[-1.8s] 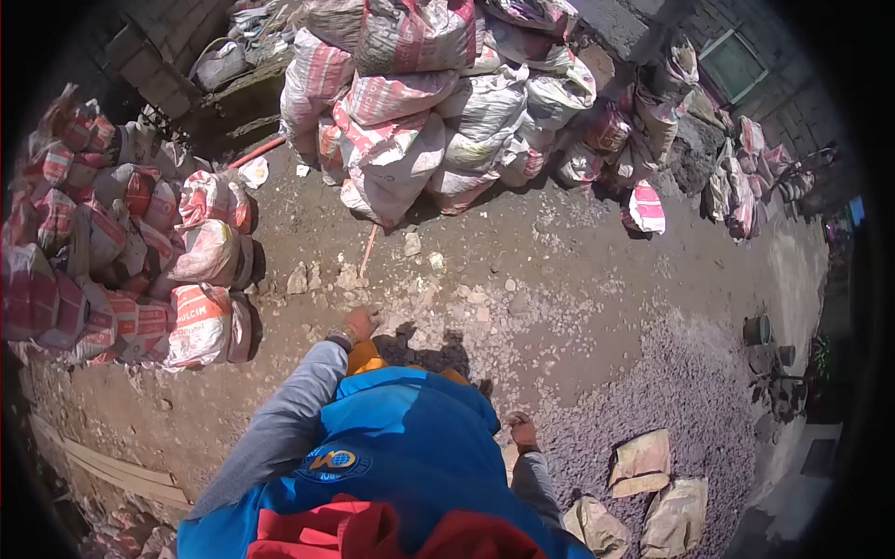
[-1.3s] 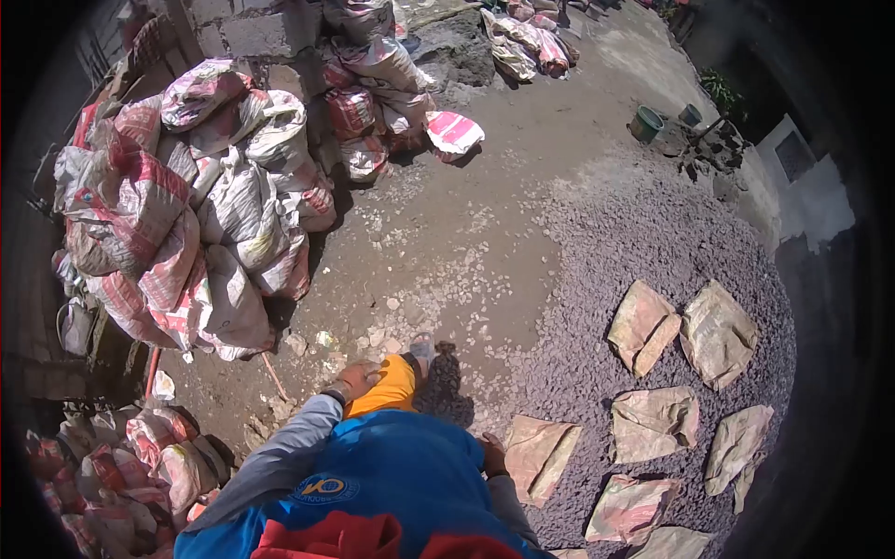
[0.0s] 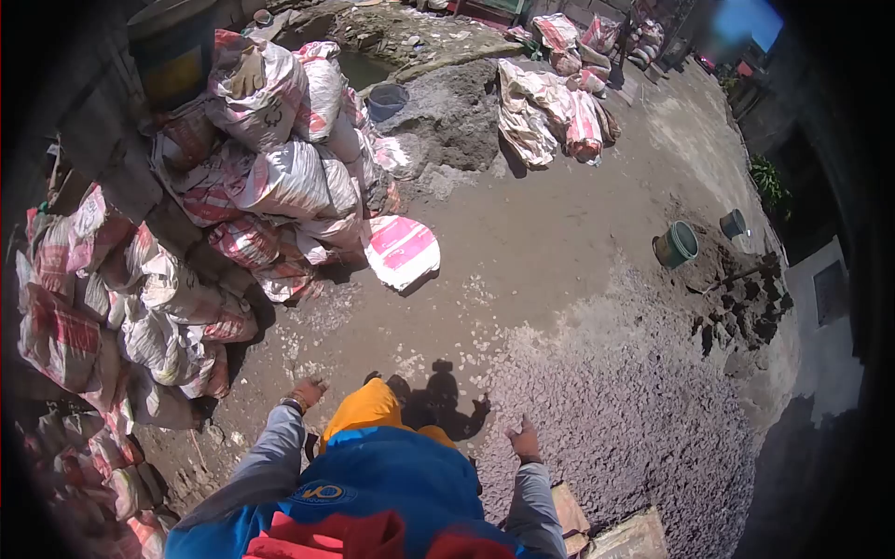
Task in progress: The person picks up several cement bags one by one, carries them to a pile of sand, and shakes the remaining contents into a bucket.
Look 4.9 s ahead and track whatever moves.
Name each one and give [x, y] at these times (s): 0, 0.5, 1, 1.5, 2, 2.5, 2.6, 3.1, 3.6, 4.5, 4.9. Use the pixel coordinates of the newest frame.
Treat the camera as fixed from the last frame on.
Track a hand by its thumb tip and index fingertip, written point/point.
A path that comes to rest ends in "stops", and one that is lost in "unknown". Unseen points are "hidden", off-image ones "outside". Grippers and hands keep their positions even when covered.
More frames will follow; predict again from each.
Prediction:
white and pink Holcim cement bag: [401, 252] [401, 252] [401, 252] [401, 252] [397, 253] [398, 243] [398, 239] [405, 239] [432, 284] [244, 340] [180, 417]
left hand: [326, 381]/[322, 378] [344, 337]/[341, 338] [334, 328]/[334, 336] [393, 275]/[387, 282] [382, 264]/[373, 282] [386, 263]/[389, 268] [381, 264]/[381, 267] [387, 245]/[388, 244] [429, 305]/[433, 304] [247, 390]/[256, 384] [171, 466]/[180, 460]
right hand: [505, 430]/[524, 413] [462, 299]/[459, 271] [416, 237]/[398, 219] [418, 213]/[409, 198] [395, 252]/[383, 236] [416, 209]/[416, 211] [421, 202]/[421, 206] [423, 206]/[421, 211] [430, 236]/[433, 237] [228, 250]/[238, 252] [150, 345]/[161, 349]

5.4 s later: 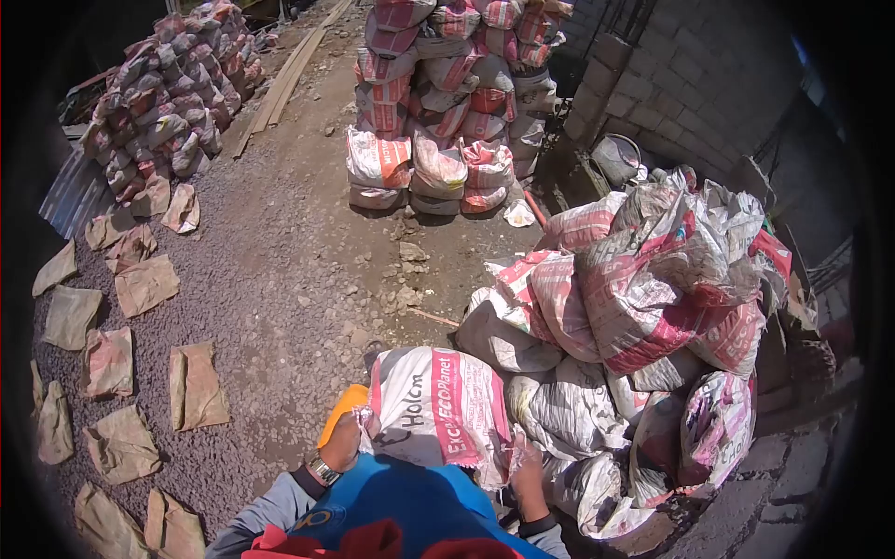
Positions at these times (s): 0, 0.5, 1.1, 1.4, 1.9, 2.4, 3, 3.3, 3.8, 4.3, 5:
white and pink Holcim cement bag: [436, 409] [442, 235] [509, 166] [526, 161] [558, 137] [560, 136] [544, 147] [534, 164] [534, 171] [532, 169] [535, 182]
left hand: [370, 411]/[369, 428] [398, 195]/[390, 211] [484, 128]/[485, 133] [508, 123]/[511, 127] [539, 108]/[539, 112] [547, 106]/[547, 108] [530, 121]/[533, 125] [527, 142]/[525, 144] [528, 151]/[524, 149] [531, 139]/[532, 142] [529, 146]/[530, 147]
right hand: [521, 429]/[511, 451] [510, 243]/[495, 257] [559, 156]/[551, 160] [572, 153]/[564, 156] [598, 115]/[592, 117] [590, 118]/[589, 120] [566, 127]/[564, 132] [553, 142]/[550, 147] [559, 150]/[555, 154] [555, 152]/[552, 155] [565, 167]/[563, 169]

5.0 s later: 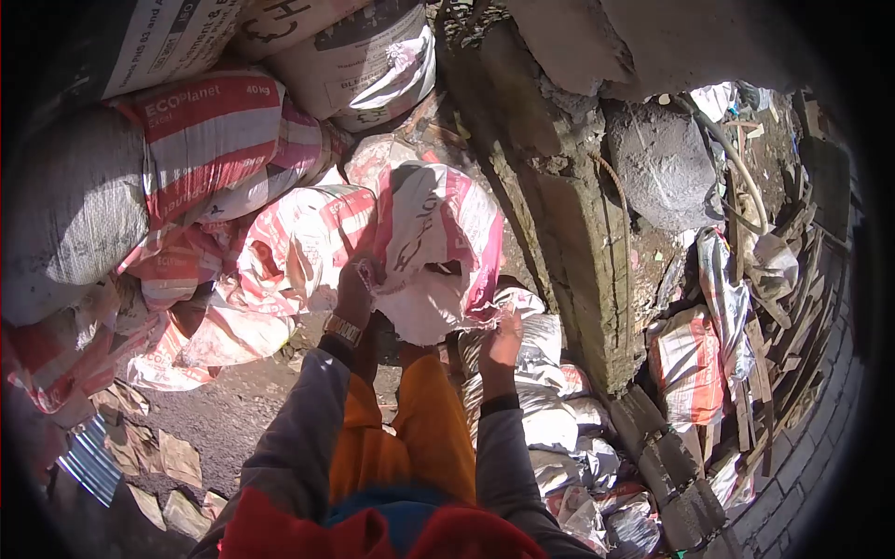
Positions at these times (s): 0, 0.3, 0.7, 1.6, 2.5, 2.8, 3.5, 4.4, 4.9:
white and pink Holcim cement bag: [434, 249] [442, 261] [429, 292] [447, 291] stops
left hand: [374, 258]/[380, 265] [447, 287]/[455, 286] [378, 294]/[380, 295] [460, 397]/[481, 382] unknown
right hand: [506, 303]/[502, 291] [468, 322]/[470, 320] [477, 343]/[473, 337] [430, 452]/[429, 445] [502, 458]/[500, 449] [524, 447]/[527, 437] [590, 459]/[588, 448] [708, 249]/[717, 247] [695, 239]/[704, 237]

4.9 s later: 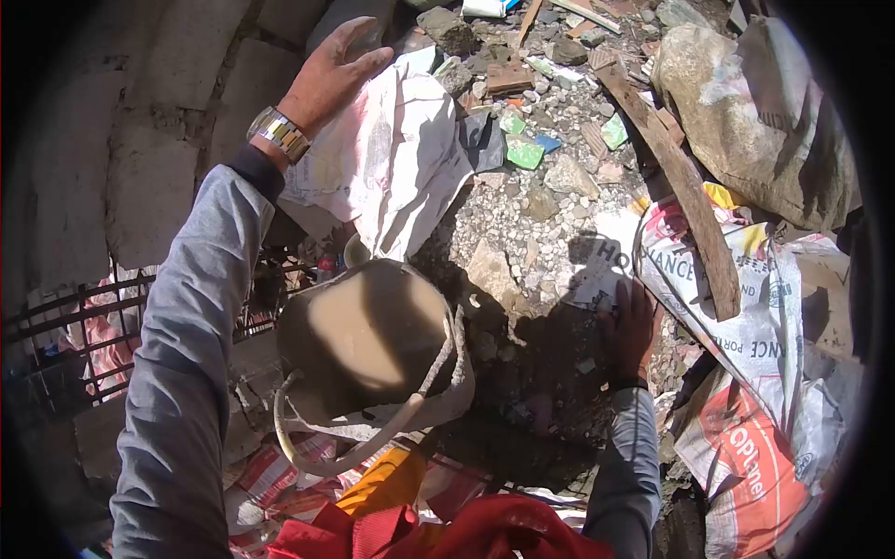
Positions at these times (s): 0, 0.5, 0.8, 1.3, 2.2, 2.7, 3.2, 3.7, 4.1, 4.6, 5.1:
grey chunk of concrete: [446, 29] [446, 29] [443, 27] [461, 28] [587, 290] [524, 555] outside [549, 540] [517, 524] [415, 398] [437, 420]
left hand: [384, 56]/[367, 20] [447, 14]/[406, 11] [461, 11]/[423, 14] [479, 29]/[451, 16] [620, 370]/[617, 288] outside outside outside [191, 547]/[167, 546] [204, 517]/[186, 504] [207, 516]/[198, 510]
right hand: [604, 308]/[625, 278] [607, 301]/[627, 273] [607, 305]/[625, 276] [607, 302]/[623, 273] [604, 334]/[620, 314] outside outside outside outside [361, 499]/[361, 478] [435, 537]/[453, 521]

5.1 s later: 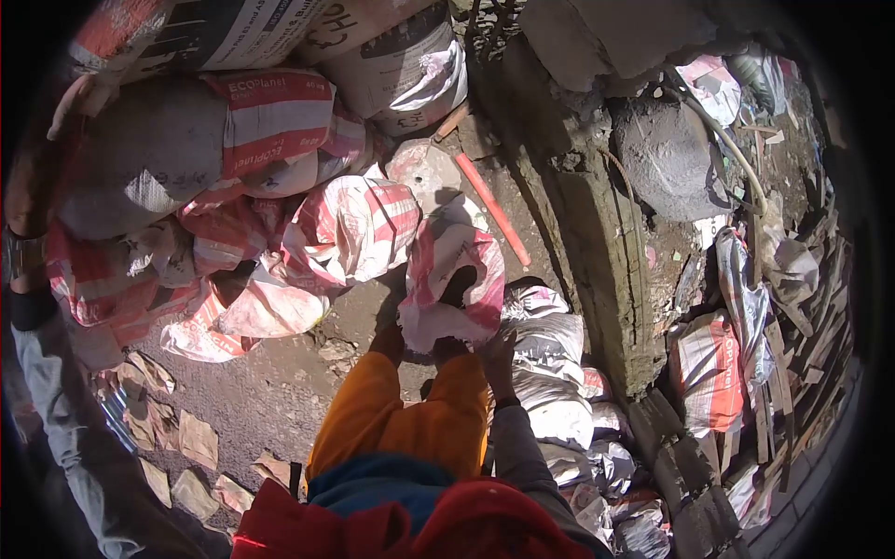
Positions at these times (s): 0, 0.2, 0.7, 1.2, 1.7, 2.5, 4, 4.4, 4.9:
white and pink Holcim cement bag: [453, 286] [454, 282] [448, 270] [457, 283] [481, 282] [451, 141] hidden hidden hidden
left hand: [79, 131]/[82, 90] [267, 212]/[224, 159] [417, 281]/[407, 268] [430, 289]/[433, 281] [422, 317]/[429, 314] [407, 176]/[399, 164] [340, 511]/[343, 509] [392, 494]/[396, 488] [377, 508]/[382, 501]
right hand: [476, 346]/[513, 328] [470, 322]/[511, 313] [481, 287]/[487, 274] [502, 306]/[499, 313] [596, 286]/[574, 304] [512, 83]/[499, 100] [269, 413]/[268, 394] [259, 416]/[262, 408] [250, 512]/[248, 508]

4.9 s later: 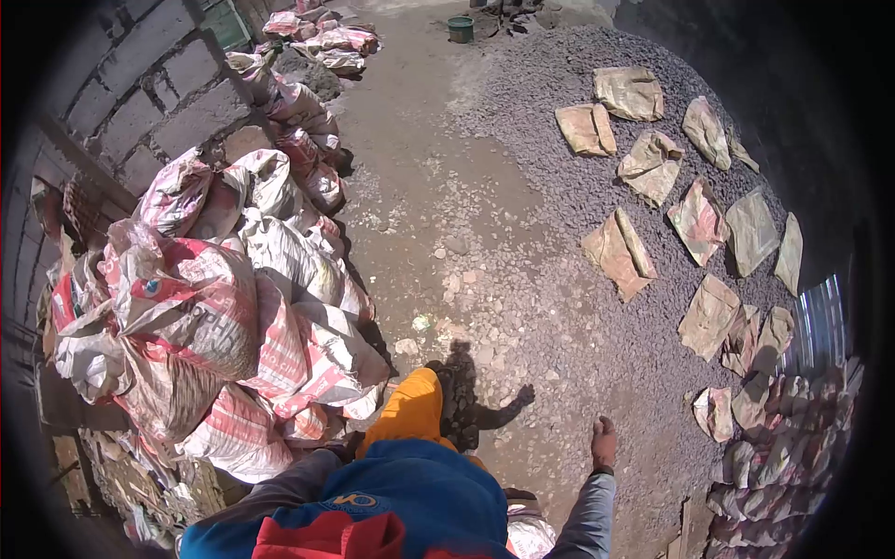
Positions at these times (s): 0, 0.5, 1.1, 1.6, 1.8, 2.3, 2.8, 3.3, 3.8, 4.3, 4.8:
left hand: [368, 438]/[365, 437] [397, 263]/[395, 262] [373, 227]/[370, 235] [366, 155]/[363, 160] [349, 121]/[346, 126] [413, 144]/[416, 154] [343, 38]/[332, 49] [365, 11]/[351, 16] [360, 83]/[357, 89] [363, 58]/[360, 62] [368, 40]/[366, 44]
right hand: [594, 422]/[598, 418] [521, 349]/[522, 344] [495, 146]/[496, 147] [376, 75]/[378, 79] [399, 96]/[402, 100] [371, 69]/[370, 76] [350, 37]/[343, 48] [362, 0]/[351, 9] [385, 29]/[381, 30] [451, 41]/[453, 45] [434, 34]/[435, 36]

